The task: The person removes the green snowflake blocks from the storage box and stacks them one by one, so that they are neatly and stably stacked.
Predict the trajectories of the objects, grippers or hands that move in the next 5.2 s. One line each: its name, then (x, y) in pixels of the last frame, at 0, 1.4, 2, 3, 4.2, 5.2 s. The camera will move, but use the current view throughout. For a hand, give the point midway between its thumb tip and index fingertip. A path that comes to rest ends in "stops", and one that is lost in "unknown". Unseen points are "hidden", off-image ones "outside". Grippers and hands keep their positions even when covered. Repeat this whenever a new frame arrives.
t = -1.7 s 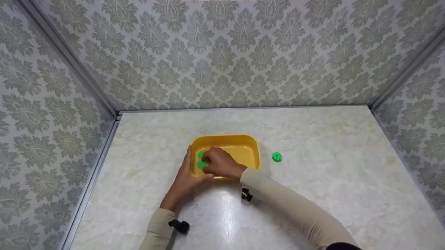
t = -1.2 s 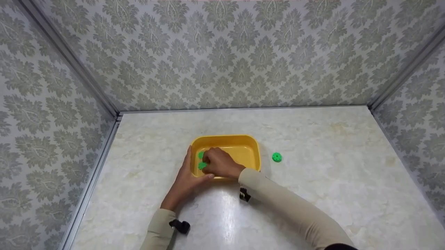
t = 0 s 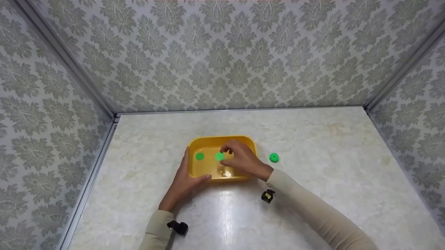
green snowflake block: (220, 157) (249, 150) (262, 149) (275, 155) (274, 157) hidden
right hand: (217, 157) (245, 150) (258, 149) (270, 155) (271, 156) (253, 146)

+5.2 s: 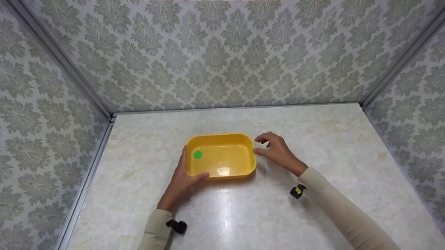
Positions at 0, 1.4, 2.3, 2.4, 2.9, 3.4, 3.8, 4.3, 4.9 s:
green snowflake block: (197, 155) (197, 155) (197, 155) (197, 155) (197, 155) (198, 158) (203, 158) (208, 156) (212, 155)
right hand: (250, 144) (210, 151) (198, 159) (198, 159) (195, 157) (197, 159) (199, 159) (203, 156) (209, 154)

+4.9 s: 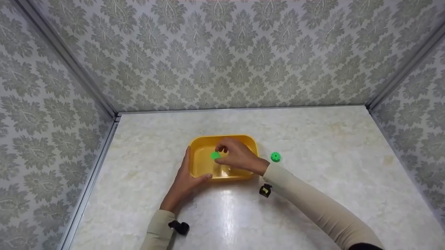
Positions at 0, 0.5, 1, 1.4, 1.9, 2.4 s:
green snowflake block: (216, 156) (224, 153) (235, 151) (247, 147) (260, 147) (270, 149)
right hand: (212, 156) (220, 154) (231, 151) (242, 148) (255, 147) (265, 150)

